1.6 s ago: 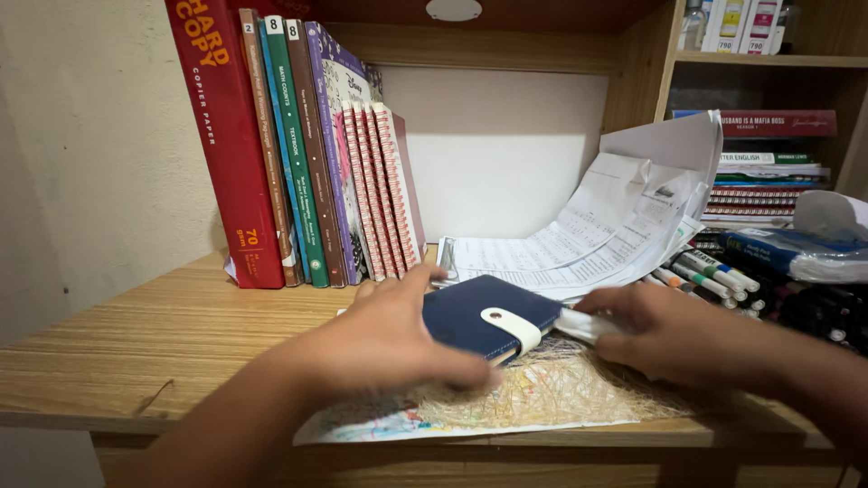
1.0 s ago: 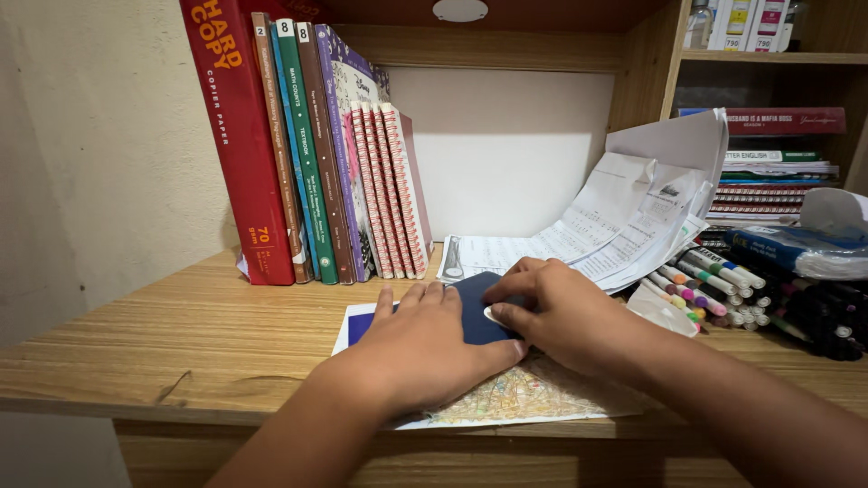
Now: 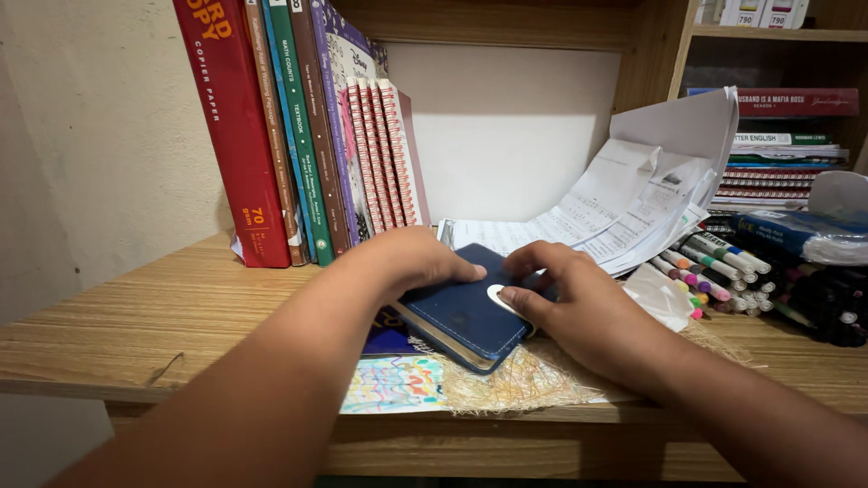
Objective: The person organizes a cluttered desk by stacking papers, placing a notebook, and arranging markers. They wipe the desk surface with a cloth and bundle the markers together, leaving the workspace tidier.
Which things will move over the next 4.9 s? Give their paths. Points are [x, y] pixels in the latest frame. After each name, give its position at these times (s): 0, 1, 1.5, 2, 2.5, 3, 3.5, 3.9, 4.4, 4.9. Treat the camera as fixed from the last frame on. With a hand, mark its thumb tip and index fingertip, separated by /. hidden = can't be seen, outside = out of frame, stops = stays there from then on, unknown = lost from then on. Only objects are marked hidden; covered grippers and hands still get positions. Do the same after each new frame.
navy notebook with white strap: [468, 308] [265, 302] [231, 317] [213, 318] stops
paper with colorful scribbles: [420, 382] [420, 382] [420, 382] [420, 382] [467, 411] [494, 428] [476, 417] stops
purple card with yellow lettering: [387, 339] [387, 339] [387, 339] [387, 339] [474, 344] [507, 346] stops
straw-colored fiber mesh: [536, 375] [536, 375] [536, 375] [536, 375] [556, 378] [574, 384] [586, 375] stops
stack of printed papers: [617, 214] [617, 214] [617, 214] [617, 214] [617, 214] [617, 214] [617, 214] [617, 214] [596, 211] [582, 211]
sheet music pages numbered 344: [586, 207] [586, 207] [586, 207] [586, 207] [586, 207] [586, 207] [586, 207] [586, 207] [577, 206] [563, 202]
left hand: [478, 278]/[446, 279] [228, 265]/[230, 300] [193, 279]/[171, 291] [459, 287]/[471, 280] [492, 297]/[513, 285] [541, 289]/[552, 284] [538, 295]/[537, 294] [506, 289]/[499, 296] [495, 284]/[492, 290] [430, 219]/[432, 224]
right hand: [495, 294]/[501, 278] [491, 324]/[514, 319] [491, 323]/[514, 317] [545, 285]/[539, 289] [544, 323]/[558, 311] [564, 321]/[583, 310] [642, 231]/[645, 276] [607, 229]/[636, 291] [570, 229]/[555, 243] [590, 242]/[588, 236]

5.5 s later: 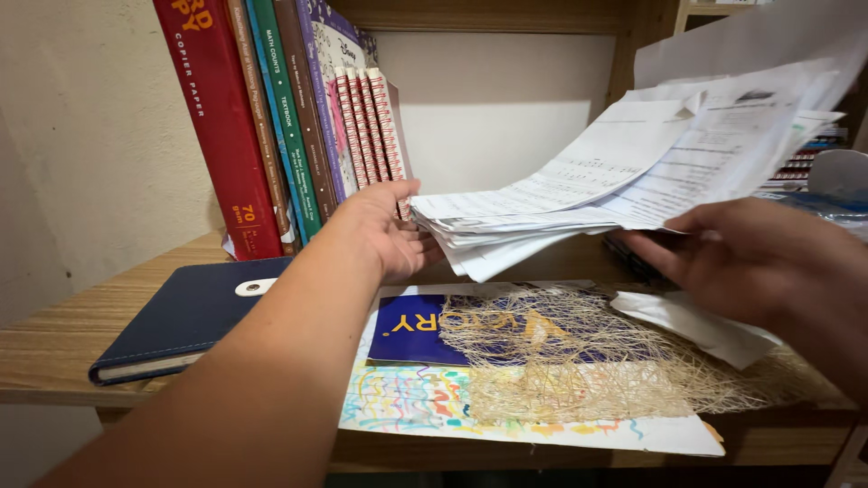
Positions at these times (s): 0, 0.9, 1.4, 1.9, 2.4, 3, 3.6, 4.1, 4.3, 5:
stack of printed papers: [624, 183] [607, 257] [534, 269] [565, 296] [596, 309] [554, 382] stops
sheet music pages numbered 344: [597, 163] [521, 215] [485, 261] [508, 276] [547, 282] [530, 285] [519, 284] [446, 249] [459, 249] [534, 246]
left hand: [416, 180]/[435, 207] [381, 177]/[406, 206] [401, 245]/[412, 248] [409, 267]/[409, 269] [590, 370]/[502, 325] [582, 388]/[496, 324] [557, 304]/[511, 303] [360, 172]/[397, 180] [375, 188]/[417, 194] [545, 252]/[538, 274]
right hand: [685, 216]/[696, 213] [745, 221]/[724, 224] [602, 196]/[598, 210] [598, 240]/[632, 208] [599, 256]/[598, 254] [610, 293]/[614, 307] [593, 244]/[565, 256] [568, 279]/[593, 272] [543, 297]/[561, 270] [499, 347]/[562, 349]

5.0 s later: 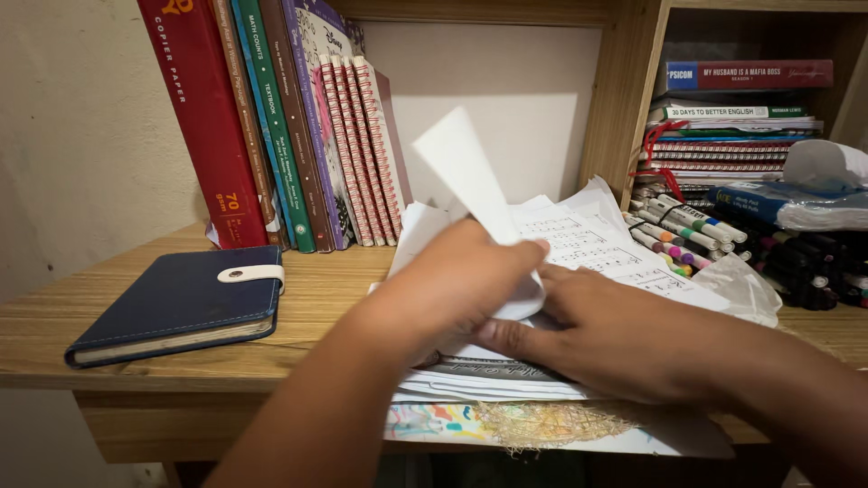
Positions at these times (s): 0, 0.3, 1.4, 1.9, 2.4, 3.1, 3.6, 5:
stack of printed papers: [515, 373] [515, 373] [515, 373] [515, 373] [515, 373] [515, 373] [515, 373] [544, 301]
sheet music pages numbered 344: [522, 230] [528, 227] [543, 246] [531, 242] [549, 241] [588, 277] [593, 188] [526, 285]
left hand: [535, 239]/[529, 261] [553, 291]/[526, 257] [446, 287]/[445, 280] [461, 251]/[454, 261] [490, 256]/[488, 258] [492, 247]/[489, 241] [512, 183]/[515, 159] [447, 252]/[448, 269]
right hand: [488, 334]/[552, 336] [544, 327]/[563, 264] [564, 314]/[590, 327] [572, 322]/[601, 235] [616, 247]/[687, 188] [652, 260]/[659, 246] [694, 212]/[684, 229] [623, 289]/[646, 289]

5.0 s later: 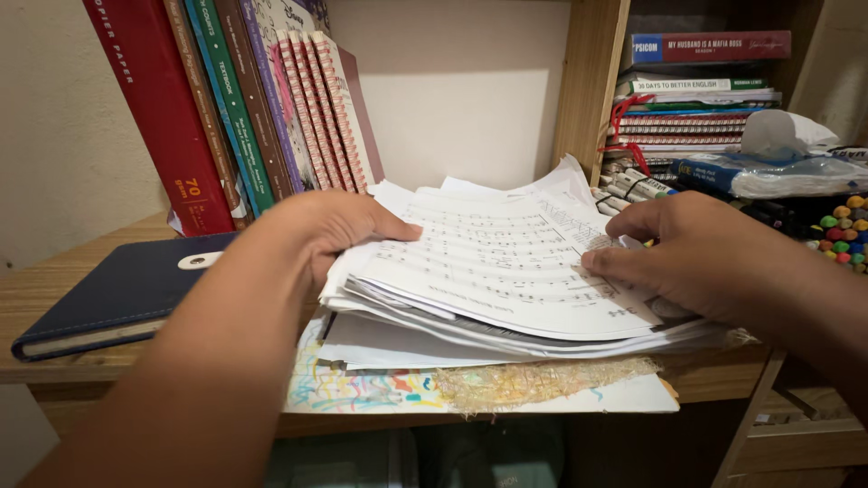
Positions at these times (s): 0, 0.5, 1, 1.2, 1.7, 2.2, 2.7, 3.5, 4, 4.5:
navy notebook with white strap: [115, 293] [115, 293] [115, 293] [115, 293] [115, 293] [115, 293] [169, 284] [476, 234] [470, 261] hidden
stack of printed papers: [509, 278] [499, 233] [493, 213] [513, 248] [533, 236] [575, 219] [590, 196] [606, 108] [651, 141] [541, 232]
sheet music pages numbered 344: [495, 264] [467, 215] [469, 194] [482, 236] [509, 227] [551, 209] [564, 186] [593, 154] [618, 125] [566, 221]
left hand: [415, 234]/[419, 252] [399, 201]/[385, 144] [376, 173]/[392, 158] [390, 198]/[397, 207] [392, 217]/[405, 220] [402, 220]/[399, 229] [240, 290]/[176, 276] [512, 239]/[482, 216] [355, 36]/[389, 71] [579, 291]/[505, 122]
right hand: [588, 264]/[612, 263] [585, 245]/[615, 247] [604, 204]/[626, 209] [609, 230]/[613, 225] [696, 84]/[602, 164] [639, 216]/[641, 223] [681, 195]/[660, 204] [713, 168]/[680, 186] [766, 157]/[708, 199] [614, 190]/[568, 200]

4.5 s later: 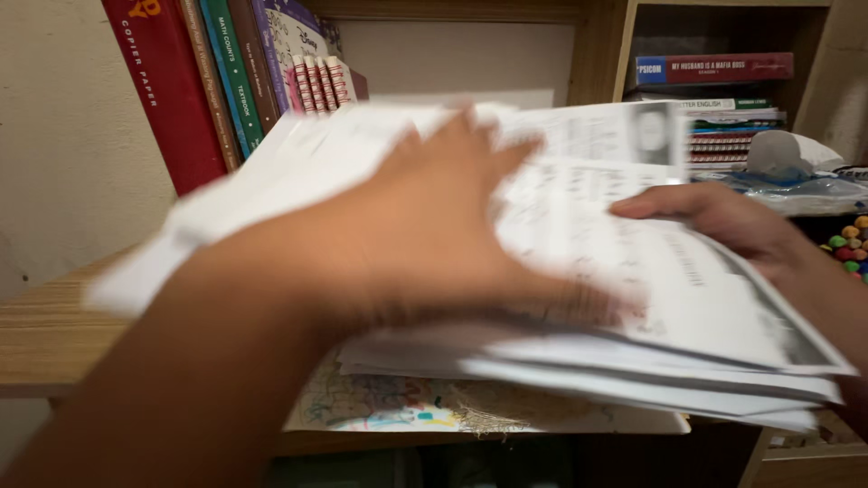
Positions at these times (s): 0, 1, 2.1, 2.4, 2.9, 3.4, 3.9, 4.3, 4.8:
navy notebook with white strap: hidden hidden [492, 259] [491, 265] [472, 278] [480, 274] [472, 275] stops
stack of printed papers: [542, 251] [319, 282] [255, 317] [242, 316] [153, 317] [140, 308] [245, 333] [221, 339] [212, 344]
sheet music pages numbered 344: [570, 237] [306, 275] [229, 318] [216, 320] [115, 322] [101, 319] [245, 324] [228, 332] [219, 333]
left hand: [581, 307]/[509, 143] [476, 381]/[451, 262] [491, 325]/[477, 280] [479, 316]/[460, 299] [380, 325]/[382, 299] [371, 338]/[389, 242] [312, 243]/[314, 251] [362, 243]/[344, 226] [346, 238]/[324, 271]
right hand: [617, 207]/[572, 216] [469, 235]/[471, 249] [495, 260]/[507, 245] [501, 276]/[527, 252] [517, 271]/[543, 262] [520, 264]/[529, 237] [305, 433]/[314, 333] [252, 443]/[271, 334] [258, 400]/[234, 348]

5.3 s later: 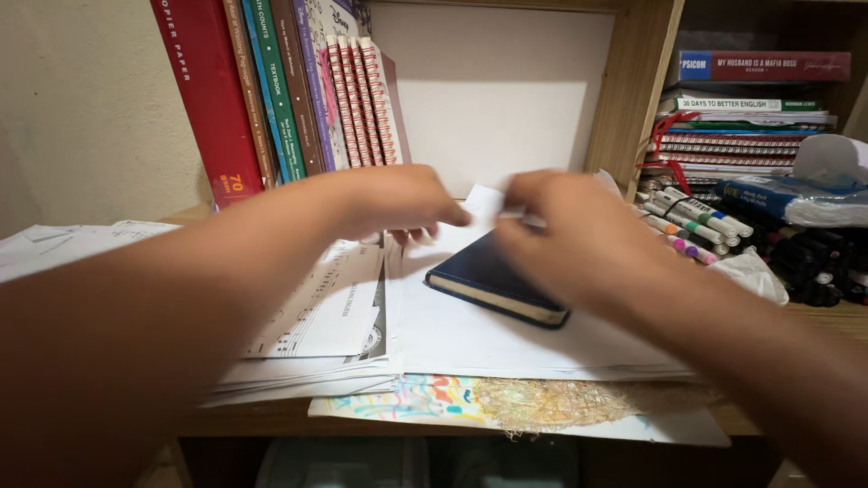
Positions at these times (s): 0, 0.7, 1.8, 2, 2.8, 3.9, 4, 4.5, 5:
navy notebook with white strap: [499, 275] [535, 221] [429, 124] [410, 148] stops
stack of plain white sheets: [529, 332] [529, 332] [529, 332] [529, 332] [570, 297] [597, 317] stops
sheet music page numbered 503: hidden hidden [541, 283] [541, 283] [573, 283] [551, 273] [540, 267] [612, 162] [583, 133]
left hand: [470, 223]/[431, 236] [506, 178]/[509, 193] [434, 116]/[420, 117] [418, 138]/[401, 129] [588, 287]/[544, 254] [554, 131]/[551, 194] [518, 179]/[523, 205] [538, 64]/[558, 28] [474, 122]/[475, 105]
right hand: [500, 230]/[508, 228] [566, 225]/[594, 256] [574, 220]/[568, 221] [574, 240]/[570, 236] [661, 211]/[655, 220] [595, 207]/[559, 209] [586, 211]/[551, 211] [614, 163]/[563, 200] [636, 200]/[643, 157]

